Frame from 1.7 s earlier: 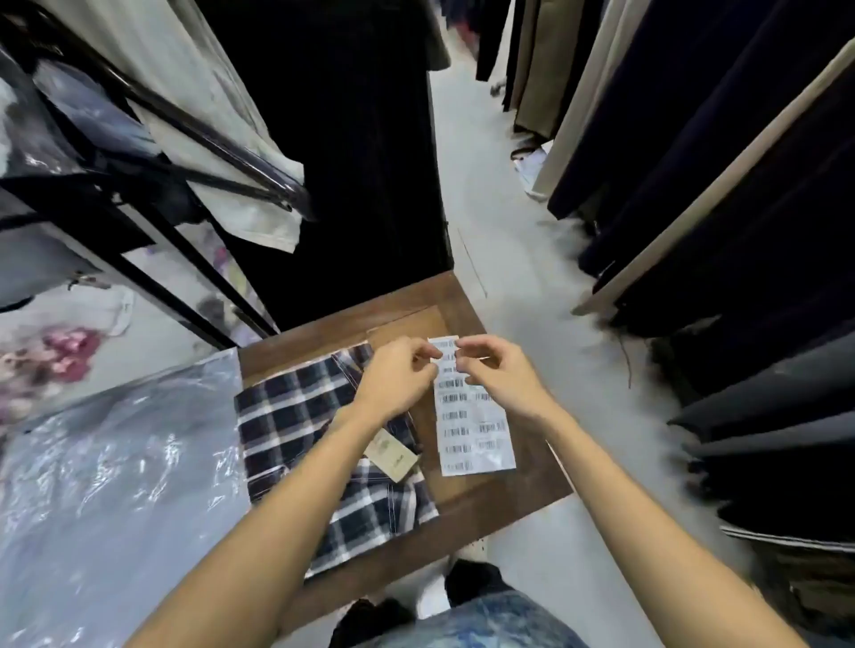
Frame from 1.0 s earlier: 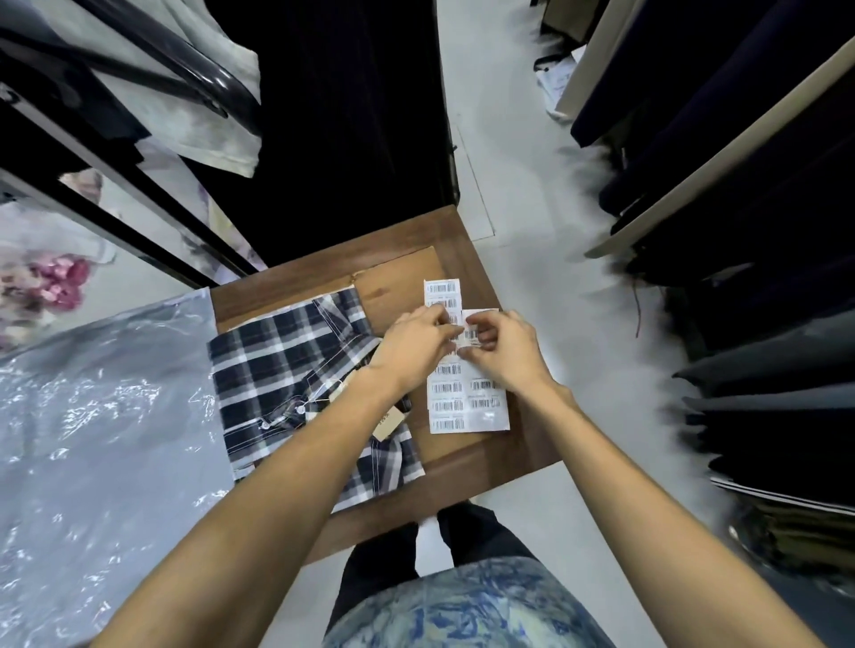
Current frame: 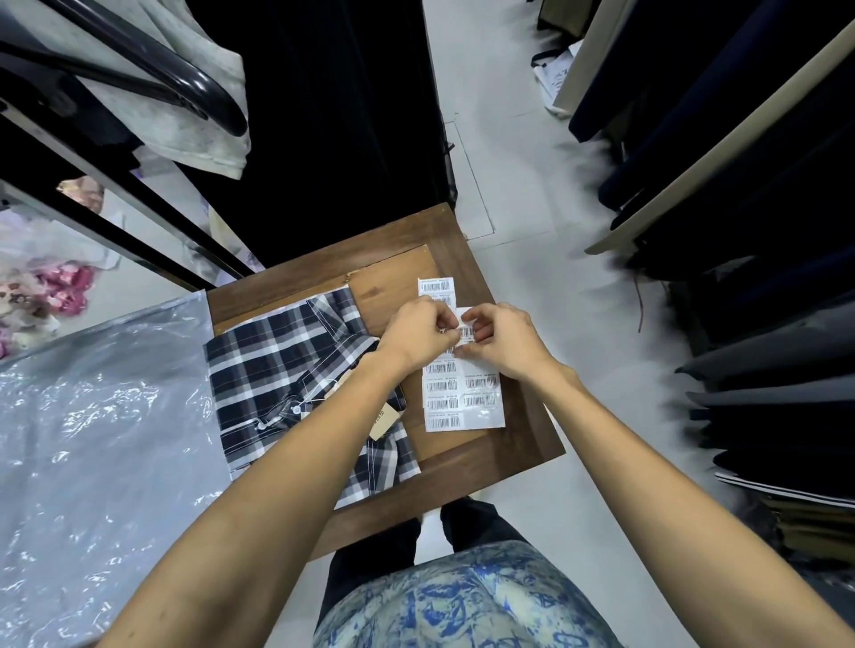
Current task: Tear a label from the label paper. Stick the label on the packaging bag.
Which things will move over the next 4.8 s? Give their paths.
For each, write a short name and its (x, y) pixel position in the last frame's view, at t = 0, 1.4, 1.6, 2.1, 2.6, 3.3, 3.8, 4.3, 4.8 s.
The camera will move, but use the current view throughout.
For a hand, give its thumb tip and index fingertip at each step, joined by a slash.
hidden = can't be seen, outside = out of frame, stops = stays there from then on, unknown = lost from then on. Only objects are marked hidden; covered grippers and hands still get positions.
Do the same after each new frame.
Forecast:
small barcode label: hidden hidden (477, 338) (471, 339) (476, 340) (477, 311) (414, 313) (268, 345) outside
left hand: (456, 335)/(453, 330) (461, 320)/(454, 323) (461, 320)/(453, 325) (459, 326)/(453, 329) (464, 327)/(455, 329) (458, 306)/(452, 319) (394, 318)/(389, 324) (254, 356)/(234, 343) outside
right hand: (460, 351)/(466, 322) (483, 337)/(482, 329) (483, 336)/(481, 331) (480, 342)/(482, 335) (483, 344)/(483, 326) (490, 326)/(485, 311) (423, 309)/(421, 320) (285, 333)/(284, 347) outside/(1, 411)

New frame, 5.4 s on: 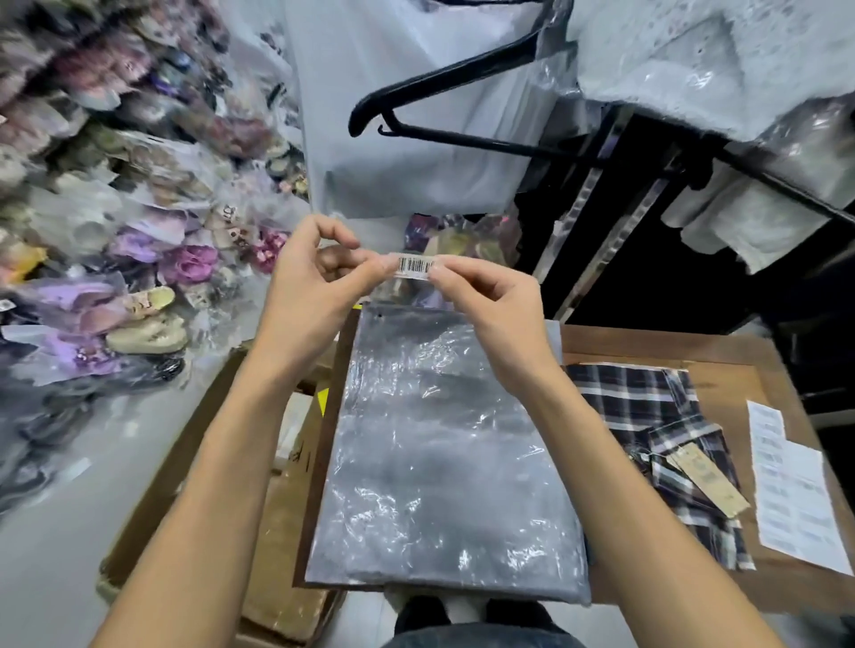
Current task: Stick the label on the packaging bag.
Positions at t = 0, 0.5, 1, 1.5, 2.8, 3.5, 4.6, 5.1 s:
small barcode label: (413, 267) (383, 281) (381, 312) (377, 332) (377, 340) (364, 341) (369, 342) (359, 343)
left hand: (389, 263)/(352, 249) (368, 285)/(338, 276) (370, 319)/(353, 312) (366, 334)/(346, 328) (368, 340)/(355, 339) (364, 341)/(336, 347) (357, 344)/(360, 337) (357, 346)/(360, 337)
right hand: (437, 273)/(436, 257) (401, 287)/(410, 278) (391, 315)/(406, 311) (390, 334)/(405, 332) (387, 340)/(402, 340) (360, 329)/(385, 338) (385, 338)/(382, 333) (357, 352)/(373, 338)

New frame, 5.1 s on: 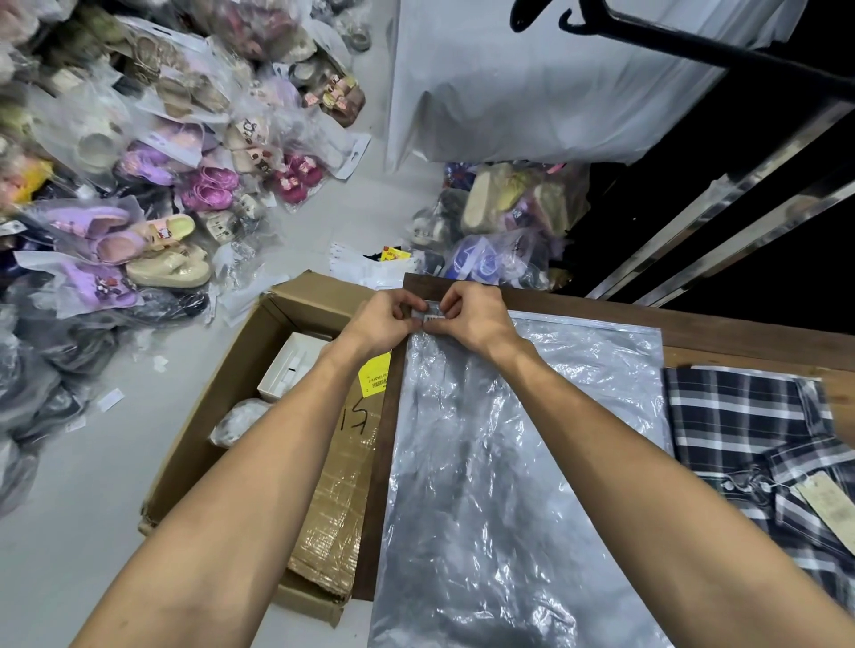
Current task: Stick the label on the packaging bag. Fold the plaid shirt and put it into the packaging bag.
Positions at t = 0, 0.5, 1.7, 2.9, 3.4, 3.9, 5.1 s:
small barcode label: (427, 322) (440, 322) (455, 326) (573, 288) (648, 324) (638, 327) hidden
translucent plastic packaging bag: (524, 474) (524, 474) (524, 474) (463, 422) (483, 419) (485, 419) (476, 427)
folded plaid shirt: (764, 481) (764, 481) (793, 505) (814, 518) (807, 530) (820, 539) (850, 568)
left hand: (421, 322)/(424, 310) (417, 322)/(424, 310) (566, 387)/(523, 351) (559, 506)/(594, 444) (676, 459)/(603, 409) (641, 451)/(607, 442) (624, 435)/(611, 445)
right hand: (421, 331)/(442, 314) (460, 331)/(479, 321) (689, 428)/(688, 404) (720, 484)/(726, 427) (743, 523)/(728, 432) (740, 530)/(682, 467) (754, 507)/(720, 468)

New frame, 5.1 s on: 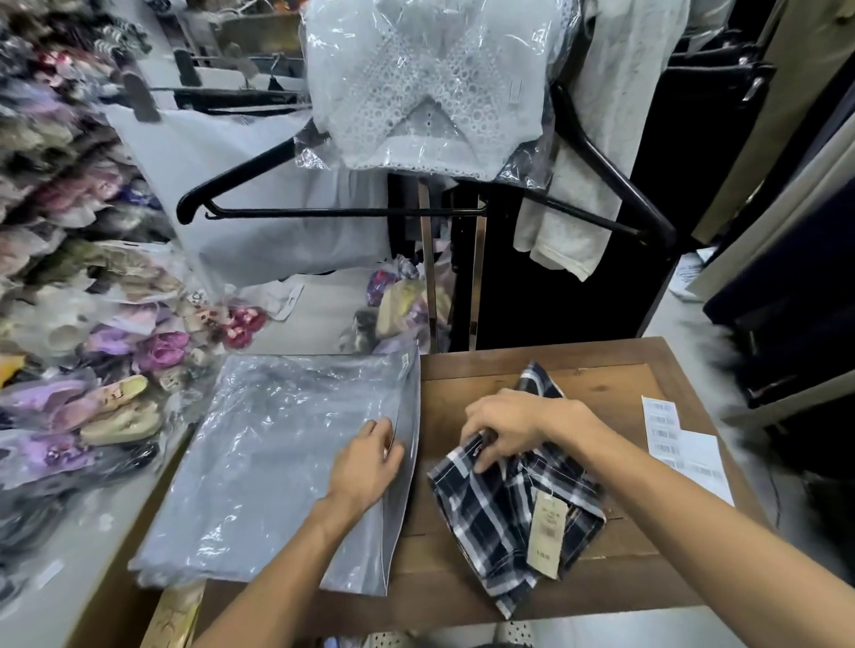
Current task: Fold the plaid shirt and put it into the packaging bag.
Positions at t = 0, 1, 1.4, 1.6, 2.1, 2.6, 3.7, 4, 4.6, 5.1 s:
small barcode label: hidden (413, 388) (410, 388) (408, 386) (407, 388) (411, 383) (411, 377) (418, 371) (415, 384) (412, 382)
translucent plastic packaging bag: (294, 464) (300, 483) (300, 483) (300, 485) (301, 482) (307, 483) (301, 480) (306, 468) (303, 472) (305, 476)
folded plaid shirt: (518, 488) (516, 456) (519, 460) (519, 462) (521, 463) (524, 485) (493, 495) (491, 512) (477, 506) (476, 498)
left hand: (398, 442)/(386, 451) (400, 473)/(391, 466) (405, 466)/(400, 471) (408, 466)/(400, 472) (407, 465)/(400, 473) (411, 471)/(408, 477) (408, 426)/(402, 451) (413, 428)/(411, 449) (411, 451)/(410, 465) (410, 448)/(407, 467)
right hand: (471, 466)/(460, 447) (443, 510)/(437, 465) (433, 508)/(422, 485) (454, 462)/(446, 465) (433, 505)/(439, 485) (446, 453)/(452, 469) (481, 414)/(481, 408) (468, 431)/(456, 420) (502, 453)/(511, 430) (533, 437)/(542, 420)

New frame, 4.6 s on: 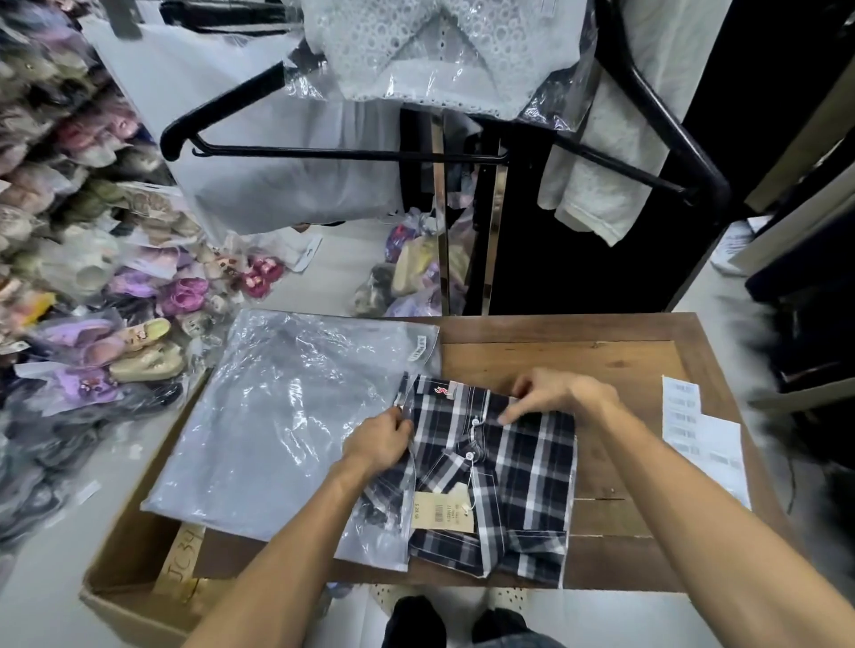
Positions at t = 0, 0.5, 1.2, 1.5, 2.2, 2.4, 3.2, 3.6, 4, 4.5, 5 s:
small barcode label: (419, 347) (416, 345) (408, 344) (411, 344) (433, 343) (441, 345) (449, 349) (454, 345) (458, 346) stops
translucent plastic packaging bag: (301, 428) (303, 432) (296, 438) (299, 435) (318, 431) (323, 429) (329, 430) (334, 432) (338, 431) (341, 436) (349, 440)
folded plaid shirt: (474, 474) (474, 467) (468, 450) (460, 449) (457, 453) (459, 457) (453, 451) (457, 442) (437, 444) (416, 444) (367, 448)
left hand: (411, 415)/(409, 428) (410, 411)/(406, 430) (421, 418)/(414, 424) (423, 422)/(420, 433) (438, 419)/(431, 436) (443, 425)/(436, 440) (450, 428)/(443, 445) (459, 422)/(449, 439) (464, 425)/(454, 443) (470, 427)/(462, 444) (479, 430)/(469, 441)
right hand: (504, 425)/(517, 401) (539, 411)/(550, 394) (527, 430)/(533, 414) (523, 434)/(528, 416) (509, 441)/(515, 409) (507, 426)/(510, 412) (512, 420)/(525, 417) (524, 435)/(521, 425) (511, 427)/(509, 427) (512, 413)/(514, 403) (508, 383)/(465, 403)

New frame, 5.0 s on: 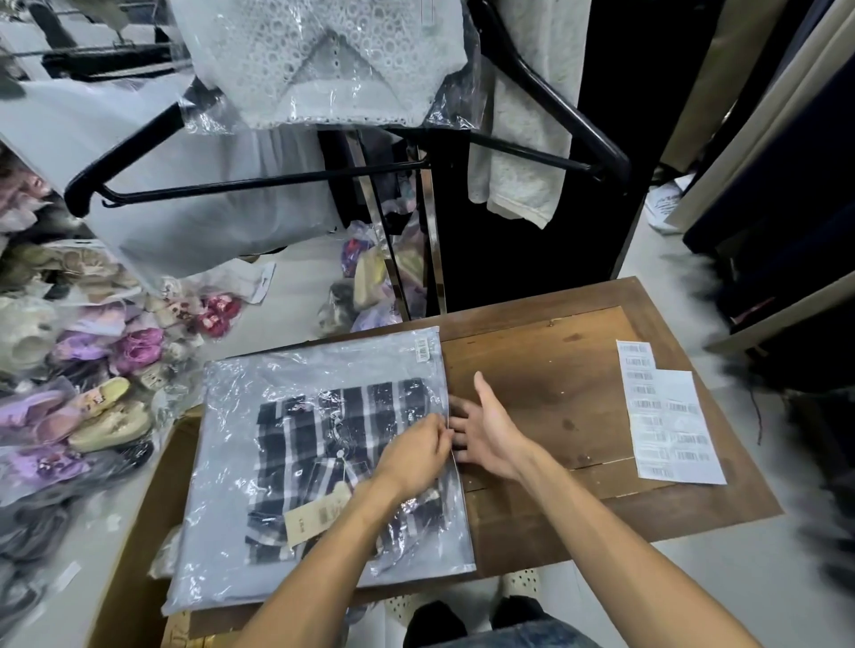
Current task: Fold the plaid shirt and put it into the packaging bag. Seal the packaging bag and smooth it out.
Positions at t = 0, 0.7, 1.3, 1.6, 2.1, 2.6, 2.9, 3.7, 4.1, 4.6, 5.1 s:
small barcode label: (423, 349) (441, 351) hidden hidden hidden hidden hidden (441, 349) stops
translucent plastic packaging bag: (325, 464) (343, 462) (337, 461) (337, 462) (338, 464) (340, 458) (338, 456) (344, 455) stops
folded plaid shirt: (347, 468) (329, 475) (335, 468) stops
left hand: (452, 427)/(445, 440) (467, 435)/(457, 451) (441, 371)/(440, 354) (427, 370)/(441, 334) (437, 373)/(441, 333) (432, 368)/(441, 334) (424, 368)/(443, 330) (441, 418)/(458, 369) (454, 436)/(458, 374) (458, 423)/(462, 372) (482, 495)/(472, 411)
right hand: (473, 375)/(436, 403) (473, 373)/(428, 410) (467, 344)/(467, 336) (445, 333)/(450, 341) (444, 331)/(448, 343) (451, 336)/(464, 344) (455, 358)/(470, 367) (468, 385)/(480, 400) (464, 391)/(472, 405) (481, 451)/(490, 471) (480, 442)/(488, 464)

